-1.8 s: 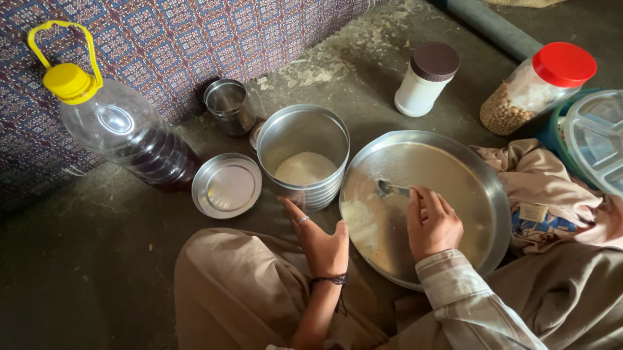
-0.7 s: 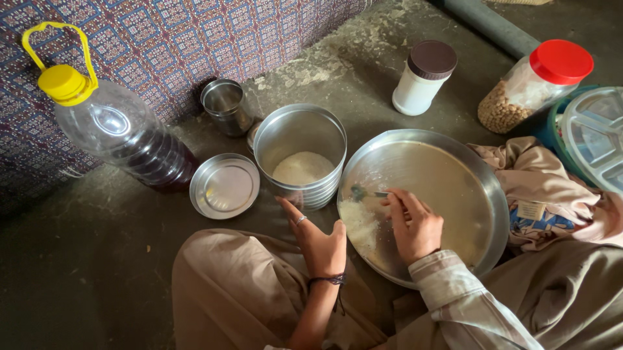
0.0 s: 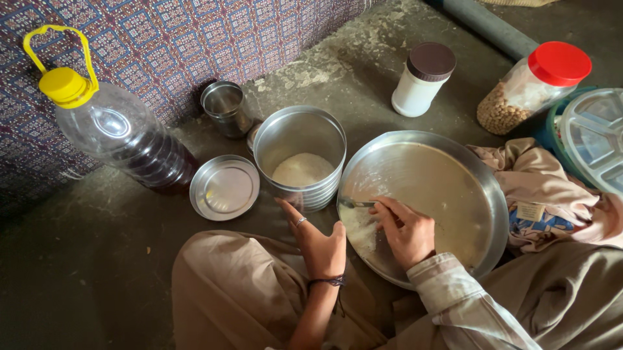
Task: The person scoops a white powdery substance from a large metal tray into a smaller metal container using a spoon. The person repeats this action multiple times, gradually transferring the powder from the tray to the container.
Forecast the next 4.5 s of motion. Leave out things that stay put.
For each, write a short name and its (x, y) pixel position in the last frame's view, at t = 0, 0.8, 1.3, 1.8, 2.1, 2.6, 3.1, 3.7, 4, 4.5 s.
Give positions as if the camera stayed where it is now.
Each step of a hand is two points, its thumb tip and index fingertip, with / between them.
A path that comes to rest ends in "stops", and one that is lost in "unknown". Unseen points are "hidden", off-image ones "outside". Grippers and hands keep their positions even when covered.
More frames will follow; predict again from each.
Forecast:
small measuring spoon: (358, 203) (386, 197) (389, 200) (410, 193) (371, 211) (376, 202) (397, 209) (412, 218) (378, 217) (405, 224)
right hand: (380, 207)/(376, 197) (405, 197)/(404, 191) (406, 200)/(407, 195) (429, 195)/(432, 191) (392, 208)/(391, 202) (405, 207)/(396, 198) (424, 207)/(415, 200) (444, 211)/(433, 209) (410, 214)/(398, 206) (433, 213)/(424, 210)

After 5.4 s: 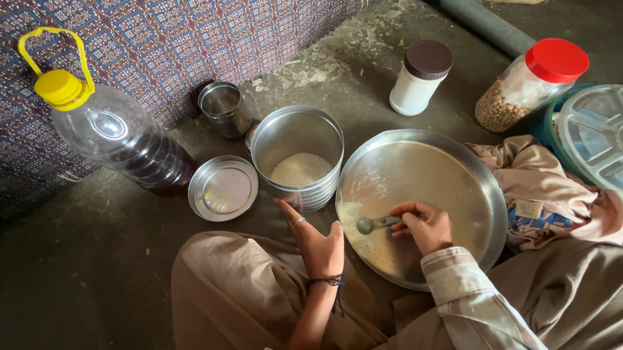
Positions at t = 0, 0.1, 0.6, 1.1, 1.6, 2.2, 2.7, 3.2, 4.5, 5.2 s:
small measuring spoon: (378, 223) (379, 219) (392, 247) (368, 236) (361, 222) (371, 212) (360, 209) (386, 173) (387, 196) (360, 218)
left hand: (336, 221)/(275, 199) (336, 221)/(274, 200) (335, 221)/(274, 200) (335, 222)/(274, 199) (339, 227)/(275, 200) (338, 224)/(276, 199) (341, 227)/(276, 200) (341, 226)/(277, 201) (339, 232)/(278, 204) (342, 234)/(278, 203)
right hand: (406, 216)/(396, 210) (411, 214)/(401, 208) (407, 223)/(399, 225) (394, 223)/(383, 218) (385, 217)/(378, 211) (393, 212)/(386, 203) (384, 214)/(379, 203) (420, 187)/(420, 176) (405, 208)/(407, 196) (382, 225)/(381, 216)

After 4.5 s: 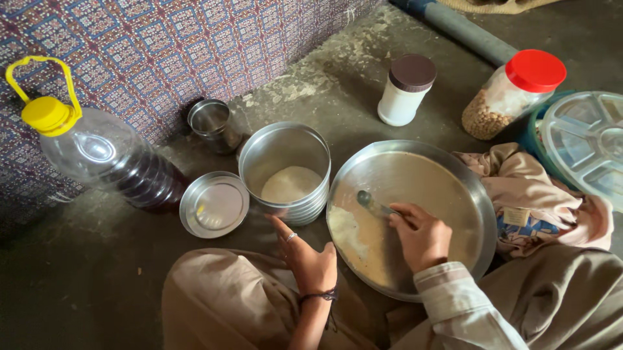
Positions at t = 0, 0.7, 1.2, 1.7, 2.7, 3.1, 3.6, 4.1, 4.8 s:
small measuring spoon: (376, 205) (350, 228) (358, 227) (354, 143) (347, 210) (352, 224) (370, 210) (378, 225) (355, 237)
left hand: (329, 243)/(268, 217) (333, 244)/(268, 216) (335, 244)/(267, 215) (332, 245)/(269, 215) (328, 243)/(272, 216) (322, 240)/(292, 221) (330, 241)/(311, 223) (333, 241)/(321, 225) (323, 237)/(322, 224)
right hand: (394, 216)/(395, 205) (371, 235)/(370, 225) (384, 233)/(379, 229) (384, 170)/(380, 163) (374, 227)/(362, 209) (370, 231)/(365, 219) (388, 213)/(383, 202) (392, 220)/(388, 213) (374, 229)/(366, 225)

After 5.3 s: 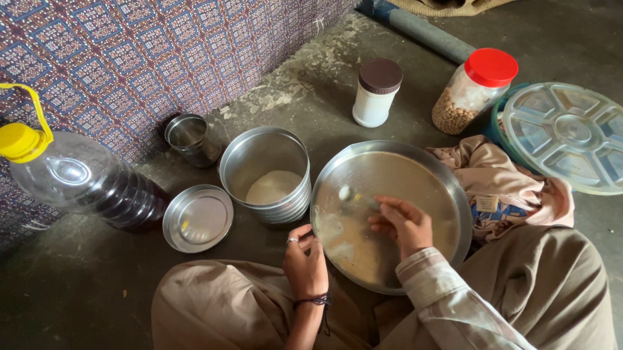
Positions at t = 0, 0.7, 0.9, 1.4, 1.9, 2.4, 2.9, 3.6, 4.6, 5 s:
small measuring spoon: (358, 197) (296, 160) (348, 177) (349, 212) (331, 224) (349, 222) (336, 239) (352, 185) (338, 195) (330, 228)
right hand: (385, 207)/(381, 200) (332, 189)/(313, 163) (372, 194)/(367, 179) (368, 218)/(360, 207) (351, 229)/(343, 222) (367, 220)/(361, 215) (357, 239)/(348, 233) (378, 204)/(373, 193) (360, 213)/(348, 199) (350, 237)/(341, 226)

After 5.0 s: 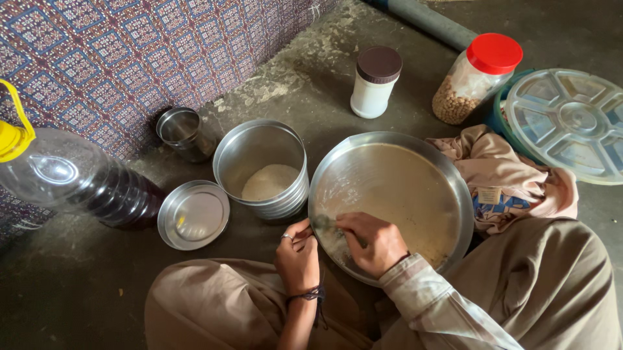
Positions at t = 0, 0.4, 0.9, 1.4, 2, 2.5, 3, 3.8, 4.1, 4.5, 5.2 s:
small measuring spoon: (329, 224) (336, 205) (338, 208) (345, 207) (341, 215) (336, 223) (343, 204) (352, 212) (346, 213) (338, 233) (347, 240)
right hand: (349, 233)/(340, 222) (354, 214)/(349, 204) (357, 213)/(353, 205) (363, 211)/(357, 202) (358, 214)/(353, 208) (360, 226)/(353, 218) (363, 209)/(358, 202) (374, 210)/(369, 205) (366, 214)/(361, 208) (358, 226)/(354, 220) (362, 246)/(357, 238)

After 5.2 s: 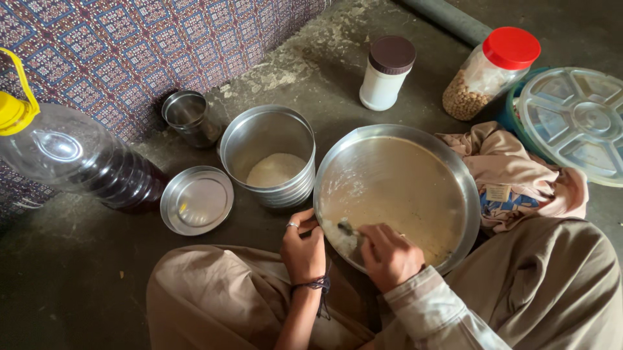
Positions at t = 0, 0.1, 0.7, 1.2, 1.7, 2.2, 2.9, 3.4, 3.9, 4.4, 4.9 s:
small measuring spoon: (352, 231) (346, 237) (351, 219) (290, 139) (378, 219) (357, 237) (348, 236) (337, 150) (366, 162) (366, 221) (382, 239)
left hand: (318, 225)/(313, 212) (318, 227)/(313, 212) (308, 226)/(312, 210) (303, 222)/(309, 208) (310, 219)/(314, 207) (311, 221)/(314, 208) (317, 225)/(317, 213) stops
right hand: (367, 238)/(362, 230) (362, 242)/(357, 234) (375, 223)/(368, 216) (327, 169)/(305, 146) (394, 223)/(388, 215) (369, 247)/(364, 237) (371, 237)/(364, 230) (371, 166)/(366, 152) (394, 180)/(389, 166) (391, 212)/(385, 199) (396, 224)/(385, 216)

